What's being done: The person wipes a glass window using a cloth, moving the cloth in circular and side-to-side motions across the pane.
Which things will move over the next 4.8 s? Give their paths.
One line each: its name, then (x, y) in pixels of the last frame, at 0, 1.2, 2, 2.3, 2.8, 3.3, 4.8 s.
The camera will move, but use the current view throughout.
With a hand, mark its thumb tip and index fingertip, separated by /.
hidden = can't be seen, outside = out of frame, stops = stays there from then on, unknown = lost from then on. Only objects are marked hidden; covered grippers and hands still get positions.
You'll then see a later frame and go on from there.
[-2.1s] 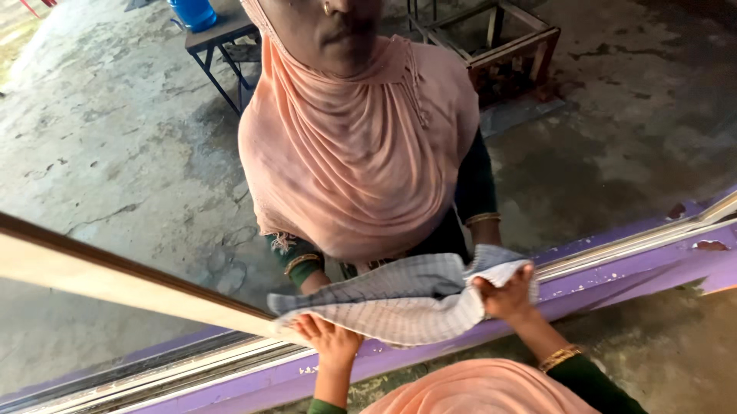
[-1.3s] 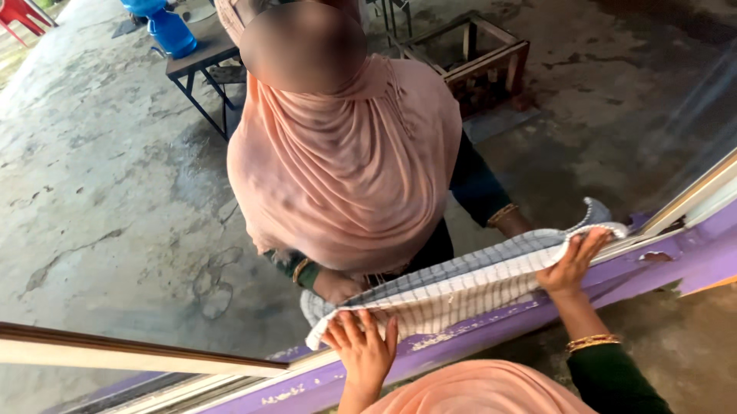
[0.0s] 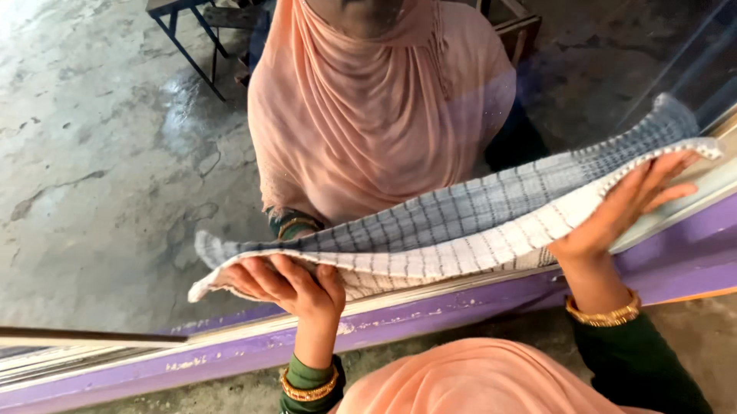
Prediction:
white striped cloth: (455, 260) (455, 274) (375, 287) (277, 301) (249, 342) (300, 331) (438, 298)
left hand: (323, 277)/(282, 261) (346, 287)/(299, 281) (270, 284)/(236, 262) (166, 298)/(109, 281) (212, 306)/(176, 301) (244, 310)/(213, 294) (370, 298)/(354, 285)
right hand: (549, 225)/(632, 184) (536, 241)/(629, 198) (452, 245)/(516, 204) (361, 250)/(409, 204) (259, 287)/(252, 265) (367, 269)/(392, 253) (521, 248)/(572, 234)

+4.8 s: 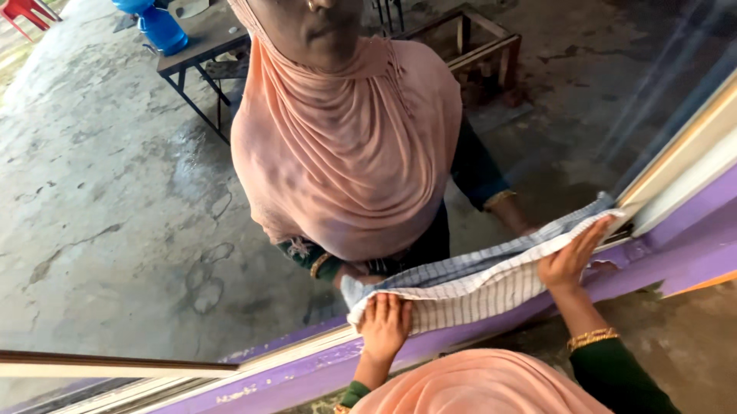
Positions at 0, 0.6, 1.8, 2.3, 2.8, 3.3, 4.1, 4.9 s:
white striped cloth: (478, 296) (484, 252) (385, 325) (312, 334) (349, 354) (346, 307) (438, 256) (491, 247)
left hand: (408, 306)/(391, 294) (369, 287)/(315, 284) (300, 330)/(284, 321) (253, 329)/(200, 331) (302, 348)/(275, 336) (281, 326)/(216, 322) (318, 291)/(264, 286) (360, 283)/(316, 276)
right hand: (552, 235)/(601, 215) (568, 207)/(661, 139) (455, 282)/(480, 260) (353, 269)/(371, 221) (402, 302)/(409, 287) (429, 270)/(496, 207) (582, 167)/(666, 112) (588, 180)/(662, 129)

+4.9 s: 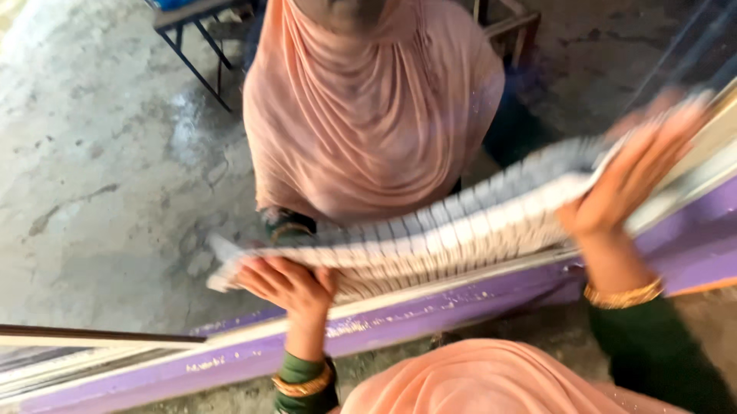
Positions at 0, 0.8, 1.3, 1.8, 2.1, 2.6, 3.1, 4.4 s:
white striped cloth: (455, 246) (448, 240) (434, 245) (375, 272) (305, 269) (316, 303) (288, 282) (456, 237)
left hand: (324, 270)/(275, 261) (307, 270)/(257, 270) (298, 270)/(244, 262) (249, 277)/(206, 266) (167, 295)/(108, 282) (214, 307)/(170, 302) (184, 294)/(131, 284) (339, 235)/(307, 214)
right hand: (565, 183)/(648, 134) (561, 187)/(627, 146) (585, 177)/(658, 131) (490, 206)/(543, 170) (438, 205)/(487, 161) (404, 253)/(434, 222) (416, 217)/(460, 183) (585, 155)/(649, 105)

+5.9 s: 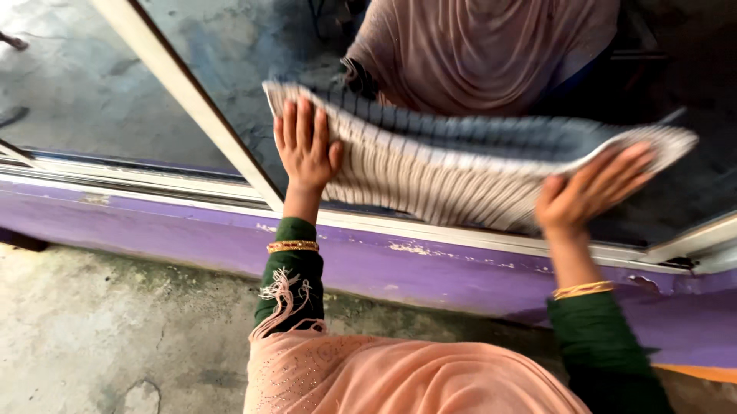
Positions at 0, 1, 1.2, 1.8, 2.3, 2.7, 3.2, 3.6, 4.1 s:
white striped cloth: (449, 184) (407, 186) (407, 196) (431, 176) (529, 148) (532, 200) (585, 156) (575, 188) (564, 147)
left hand: (336, 140)/(320, 106) (316, 154)/(283, 120) (324, 150)/(295, 116) (337, 137)/(306, 106) (411, 116)/(390, 78) (427, 162)/(415, 133) (448, 104)/(431, 66) (447, 139)/(430, 105) (436, 97)/(413, 61)
right hand: (559, 175)/(614, 148) (508, 166)/(555, 140) (507, 172)/(551, 148) (542, 171)/(594, 146) outside (658, 189)/(727, 169) outside (725, 150)/outside outside

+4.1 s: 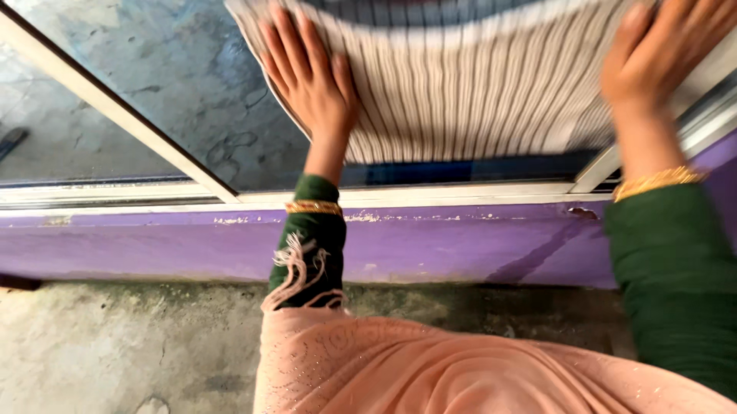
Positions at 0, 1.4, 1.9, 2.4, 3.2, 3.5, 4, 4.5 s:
white striped cloth: (472, 92) (340, 131) (331, 107) (357, 186) (377, 160) (395, 183) (447, 146) (462, 177)
left hand: (342, 63)/(309, 30) (232, 120)/(194, 96) (218, 77)/(168, 50) (285, 165)/(261, 145) (292, 145)/(262, 124) (332, 170)/(304, 150) (355, 124)/(327, 99) (379, 154)/(360, 131)
right hand: (628, 38)/outside (435, 95)/(473, 53) (453, 47)/(502, 0) (439, 155)/(471, 133) (483, 125)/(527, 100) (491, 149)/(537, 136) (589, 94)/(652, 68) (574, 123)/(630, 103)

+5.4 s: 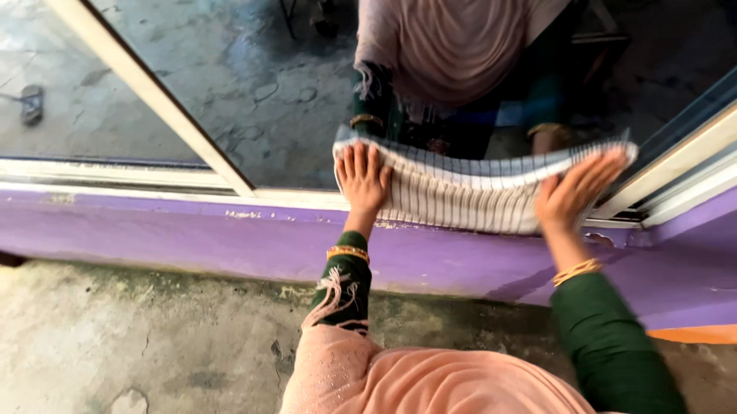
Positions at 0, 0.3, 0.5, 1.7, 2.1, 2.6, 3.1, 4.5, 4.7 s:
white striped cloth: (466, 201) (449, 137) (438, 164) (355, 173) (367, 137) (365, 173) (436, 110) (490, 206) (475, 215)
left hand: (386, 164)/(370, 143) (333, 98)/(306, 65) (326, 129)/(304, 102) (279, 137)/(258, 110) (264, 83)/(231, 49) (281, 132)/(259, 104) (333, 82)/(305, 42) (409, 174)/(397, 152) (408, 184)/(397, 163)
right hand: (556, 170)/(605, 150) (583, 92)/(654, 57) (539, 131)/(593, 101) (444, 176)/(469, 153) (479, 84)/(526, 57) (458, 155)/(494, 132) (593, 72)/(658, 42) (584, 175)/(635, 156) (556, 194)/(601, 181)

